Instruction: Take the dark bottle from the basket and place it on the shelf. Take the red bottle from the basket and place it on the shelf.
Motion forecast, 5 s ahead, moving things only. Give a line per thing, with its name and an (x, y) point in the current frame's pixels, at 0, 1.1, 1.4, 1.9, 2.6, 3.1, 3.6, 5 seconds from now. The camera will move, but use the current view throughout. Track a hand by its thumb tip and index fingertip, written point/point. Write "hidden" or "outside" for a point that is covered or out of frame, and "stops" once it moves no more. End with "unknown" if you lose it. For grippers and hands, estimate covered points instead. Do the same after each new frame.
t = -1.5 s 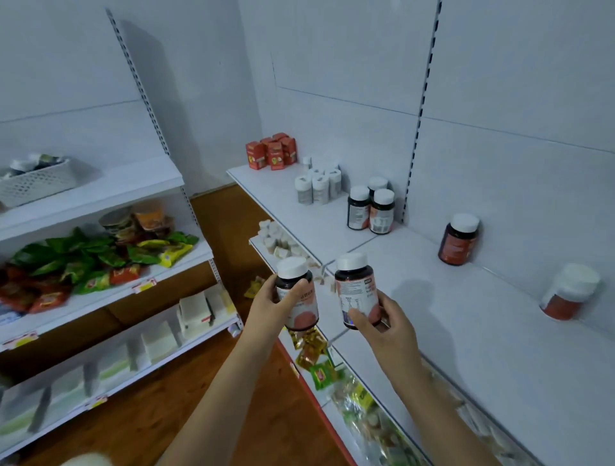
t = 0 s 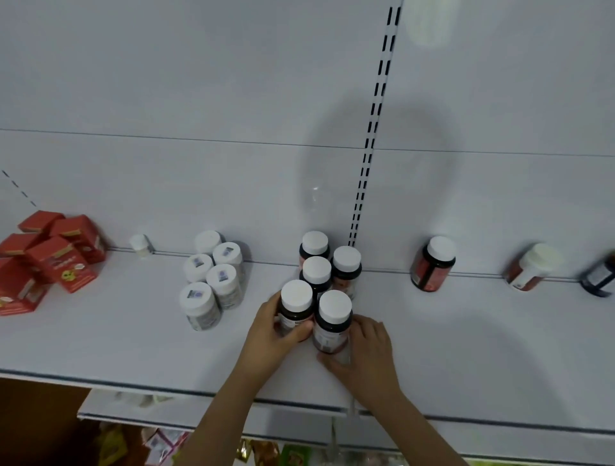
left hand: (312, 323)/(294, 288) outside outside outside outside outside outside outside
right hand: (318, 353)/(342, 328) outside unknown

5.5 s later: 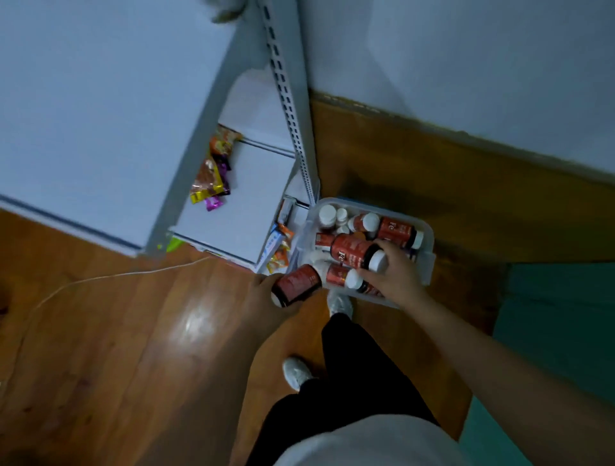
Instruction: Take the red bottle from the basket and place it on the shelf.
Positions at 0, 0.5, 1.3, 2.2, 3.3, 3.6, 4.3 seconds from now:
red Fe bottle with white cap: (296, 284) (56, 461) outside outside outside outside outside
red Fe bottle with white cap: (357, 254) (114, 393) outside outside outside outside outside
left hand: (300, 307)/(284, 278) (70, 465)/(26, 454) unknown
right hand: (356, 269)/(372, 241) (125, 417)/(126, 365) unknown

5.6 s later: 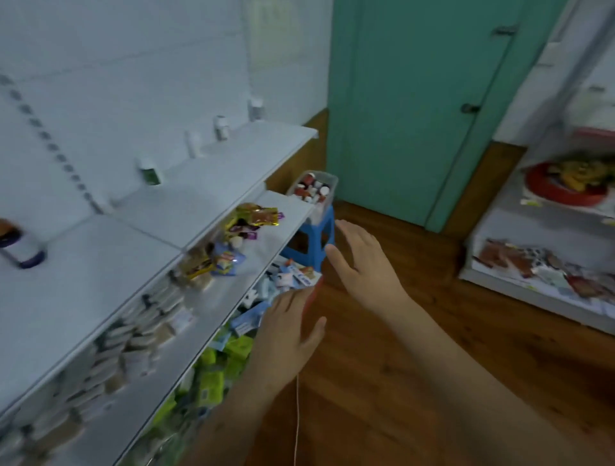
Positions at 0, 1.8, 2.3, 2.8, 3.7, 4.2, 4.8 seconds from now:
red Fe bottle with white cap: hidden (326, 189) (326, 189) (326, 189) (326, 176) (358, 160) (412, 118)
red Fe bottle with white cap: hidden (307, 180) (307, 180) (307, 180) (314, 176) (330, 151) (371, 102)
left hand: (325, 314)/(315, 283) (365, 137)/(356, 135) unknown
right hand: (328, 244)/(337, 218) (369, 95)/(365, 92) (331, 110)/(326, 106) (320, 157)/(315, 159) (321, 175)/(309, 173) (336, 148)/(323, 148) (377, 84)/(361, 96)

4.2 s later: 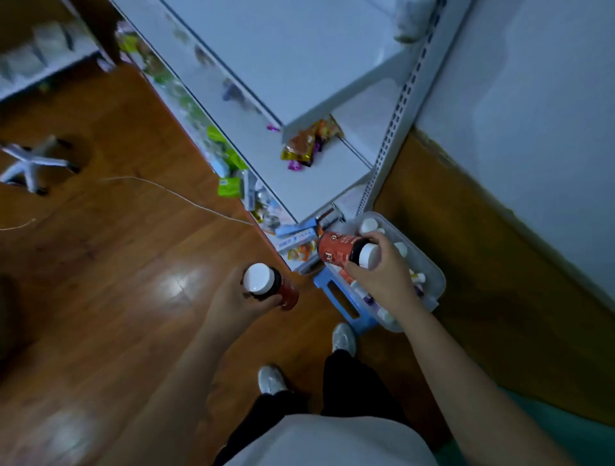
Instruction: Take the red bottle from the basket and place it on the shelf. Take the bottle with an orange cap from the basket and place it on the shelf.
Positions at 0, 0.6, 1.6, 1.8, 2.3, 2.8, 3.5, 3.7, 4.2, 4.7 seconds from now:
red Fe bottle with white cap: (271, 286) outside outside outside outside outside outside outside outside outside
red Fe bottle with white cap: (349, 251) (31, 121) outside outside outside outside outside outside outside outside
left hand: (281, 298)/(262, 266) outside outside outside outside outside outside outside outside outside
right hand: (344, 261)/(361, 234) outside/(33, 57) outside outside outside outside outside outside outside outside

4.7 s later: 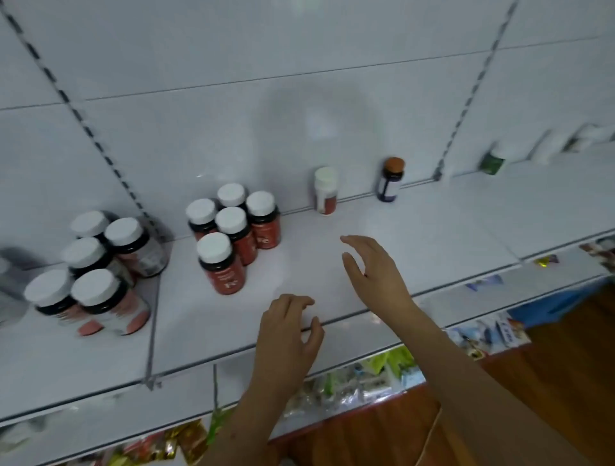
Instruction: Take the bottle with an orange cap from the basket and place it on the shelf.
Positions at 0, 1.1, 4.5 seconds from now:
left hand: (316, 320)/(313, 304) outside outside
right hand: (345, 254)/(343, 240) outside outside

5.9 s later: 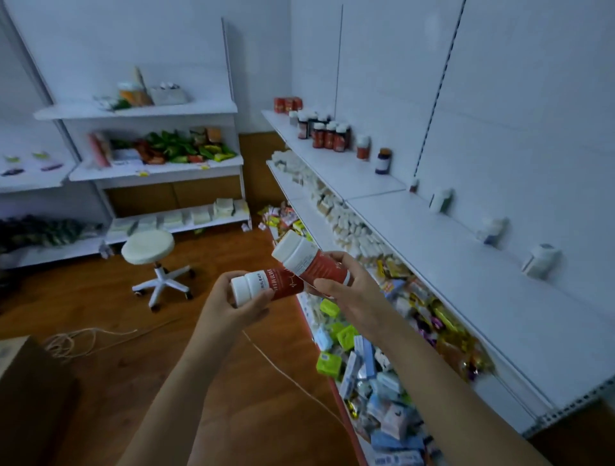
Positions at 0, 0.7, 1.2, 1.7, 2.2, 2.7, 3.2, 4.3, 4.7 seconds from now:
white bottle with red label: (266, 285) (273, 165) (293, 151) (314, 142) (346, 143) (351, 149) (351, 149) hidden hidden
white bottle with red label: (312, 262) (327, 148) (333, 144) (351, 134) (366, 149) (365, 148) (365, 148) hidden hidden
left hand: (273, 291)/(256, 277) (268, 156)/(267, 160) (298, 143)/(297, 146) (319, 138)/(318, 135) (346, 149)/(350, 140) (348, 161)/(354, 155) (312, 164)/(323, 164) (233, 264)/(254, 266) (252, 342)/(277, 351)
right hand: (312, 282)/(318, 259) (324, 151)/(327, 157) (329, 147)/(333, 149) (346, 137)/(356, 136) (359, 153)/(370, 151) (357, 165)/(373, 161) (334, 145)/(347, 146) (228, 229)/(243, 249) (241, 347)/(260, 395)

